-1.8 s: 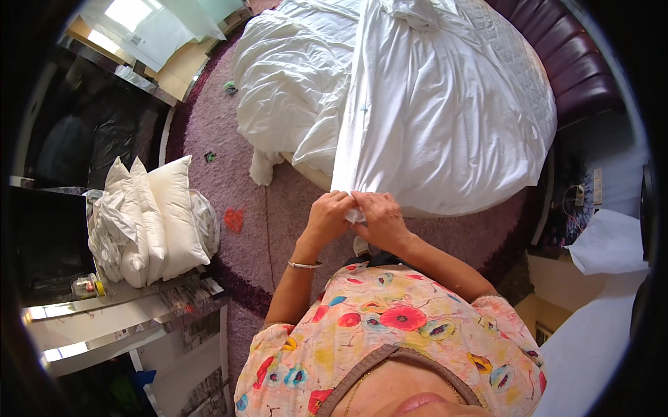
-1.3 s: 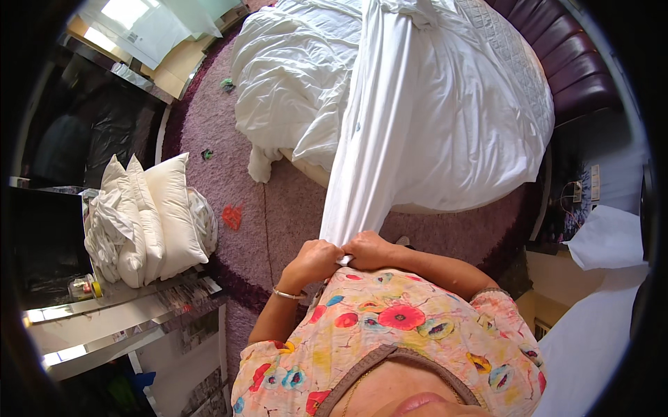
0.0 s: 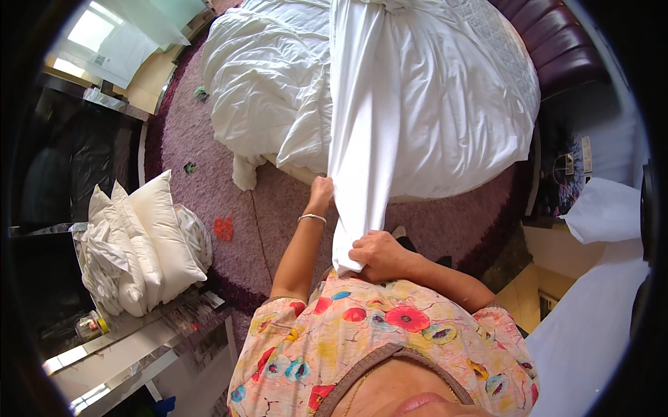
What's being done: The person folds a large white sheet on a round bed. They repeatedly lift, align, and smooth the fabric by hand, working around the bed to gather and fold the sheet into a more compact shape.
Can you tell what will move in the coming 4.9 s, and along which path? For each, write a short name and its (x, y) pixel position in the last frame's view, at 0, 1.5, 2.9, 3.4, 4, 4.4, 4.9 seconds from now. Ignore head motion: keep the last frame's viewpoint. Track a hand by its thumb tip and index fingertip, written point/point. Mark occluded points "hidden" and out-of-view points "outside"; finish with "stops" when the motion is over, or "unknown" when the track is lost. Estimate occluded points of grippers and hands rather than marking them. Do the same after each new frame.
large white bed sheet: (402, 99) (390, 61) (336, 36) (319, 28) (323, 30) (298, 23) (267, 19)
left hand: (332, 178)/(336, 182) (347, 174)/(344, 172) (270, 62)/(272, 69) (273, 54)/(276, 57) (259, 28)/(260, 30) (246, 40)/(249, 40) (241, 45)/(242, 48)
right hand: (361, 265)/(363, 261) (342, 143)/(343, 133) (278, 103)/(284, 97) (260, 73)/(260, 73) (274, 78)/(274, 78) (245, 72)/(253, 56) (228, 51)/(228, 52)

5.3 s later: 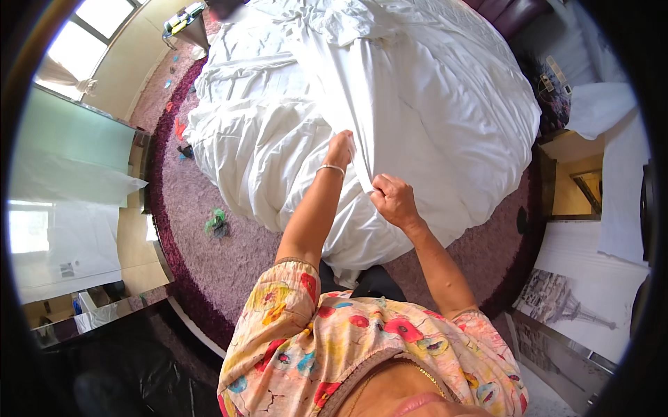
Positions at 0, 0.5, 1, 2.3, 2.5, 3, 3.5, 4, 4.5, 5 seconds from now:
large white bed sheet: (407, 109) (374, 91) (335, 81) (299, 75) (282, 72) (261, 74) (267, 81) (261, 78) (238, 64) (232, 69)
left hand: (352, 130)/(356, 134) (314, 119)/(316, 119) (291, 128)/(291, 112) (251, 128)/(253, 117) (254, 118)/(259, 111) (219, 90)/(218, 86) (217, 124)/(219, 121) (228, 113)/(231, 111) (192, 88)/(192, 85) (195, 109)/(198, 105)
right hand: (379, 190)/(381, 189) (328, 163)/(337, 139) (312, 129)/(314, 132) (258, 122)/(256, 120) (242, 116)/(239, 113) (259, 134)/(260, 133) (218, 139)/(223, 115) (213, 110)/(210, 108) (209, 122)/(217, 106) (189, 101)/(188, 101)

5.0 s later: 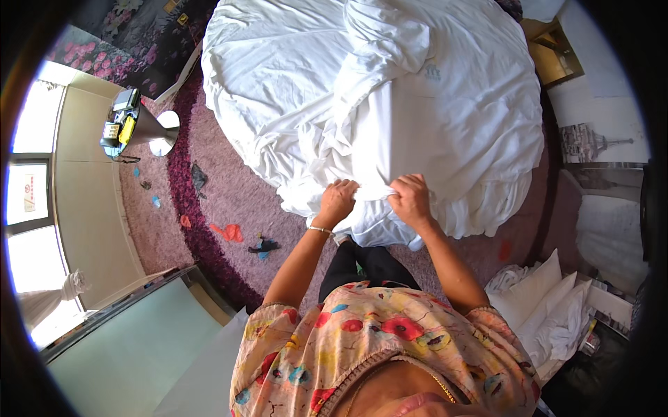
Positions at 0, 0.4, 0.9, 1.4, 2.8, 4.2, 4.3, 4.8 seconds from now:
large white bed sheet: (417, 120) (423, 119) (422, 121) (412, 108) (395, 93) (306, 61) (311, 58) (302, 55)
left hand: (353, 196)/(356, 189) (325, 182)/(326, 177) (356, 219)/(357, 209) (323, 176)/(307, 163) (329, 135)/(327, 131) (236, 103)/(249, 98) (245, 98)/(257, 95) (201, 80)/(205, 81)
right hand: (397, 191)/(398, 192) (420, 198)/(420, 198) (362, 210)/(360, 205) (378, 217)/(372, 216) (289, 191)/(287, 186) (238, 112)/(235, 108) (235, 112)/(231, 104) (206, 98)/(205, 93)

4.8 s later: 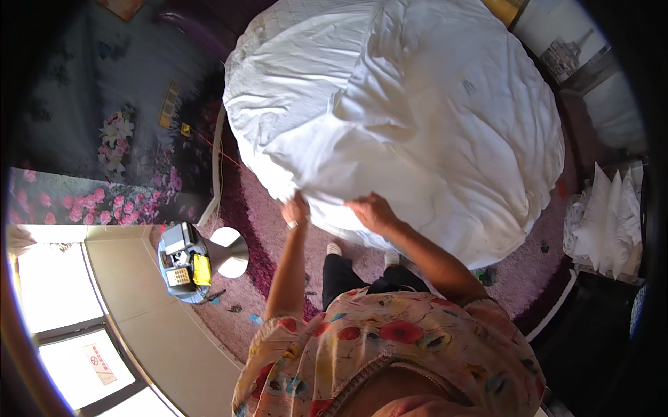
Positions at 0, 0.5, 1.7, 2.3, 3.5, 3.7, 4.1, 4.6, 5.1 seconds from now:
large white bed sheet: (423, 130) (400, 129) (388, 122) (382, 118) (378, 107) (369, 95) (346, 85) (309, 87) (320, 85)
left hand: (302, 189)/(301, 189) (324, 205)/(328, 201) (325, 157)/(321, 160) (316, 188)/(314, 186) (311, 137)/(308, 144) (319, 146)/(315, 150) (296, 120)/(311, 119) (269, 128)/(273, 132) (268, 117)/(279, 112)
right hand: (354, 210)/(347, 204) (340, 186)/(340, 181) (341, 164)/(347, 169) (316, 149)/(324, 157) (330, 176)/(339, 166) (317, 157)/(321, 154) (279, 151)/(283, 154) (264, 151)/(269, 125) (266, 138)/(264, 129)

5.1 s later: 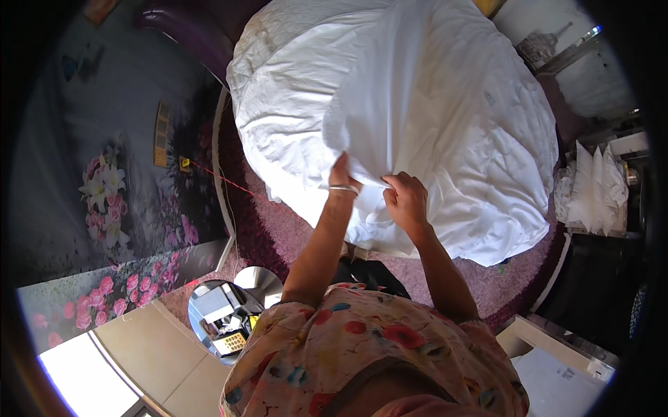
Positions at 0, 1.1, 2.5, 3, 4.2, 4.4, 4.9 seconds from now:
large white bed sheet: (433, 125) (448, 121) (344, 77) (330, 87) (272, 65) (277, 64) (319, 68)
left hand: (344, 152)/(355, 145) (338, 146)/(342, 143) (180, 98)/(188, 95) (186, 131)/(189, 131) (126, 115)/(134, 114) (131, 108)/(140, 108) (184, 82)/(191, 84)
right hand: (391, 189)/(386, 179) (405, 201)/(400, 192) (209, 138)/(209, 133) (215, 161)/(216, 157) (155, 128)/(142, 110) (152, 129)/(146, 113) (195, 116)/(200, 103)

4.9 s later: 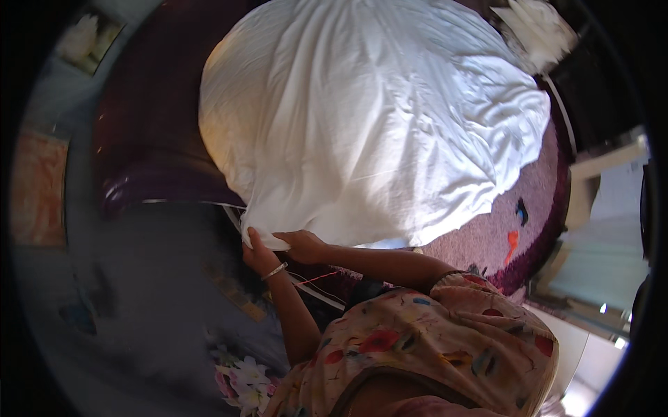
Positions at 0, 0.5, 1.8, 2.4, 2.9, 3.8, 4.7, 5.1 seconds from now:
large white bed sheet: (376, 120) (437, 127) (456, 127) (439, 132) (389, 120) (322, 112) (307, 110) (315, 119)
left hand: (249, 227)/(251, 223) (354, 186)/(345, 184) (417, 235)/(412, 233) (395, 258)/(394, 247) (307, 207)/(304, 209) (254, 197)/(254, 193) (191, 142)/(195, 143) (205, 148)/(207, 152)
right hand: (285, 249)/(275, 235) (358, 216)/(352, 204) (401, 228)/(412, 218) (381, 232)/(384, 227) (318, 270)/(318, 268) (257, 173)/(260, 171) (214, 172)/(214, 172) (225, 186)/(226, 186)

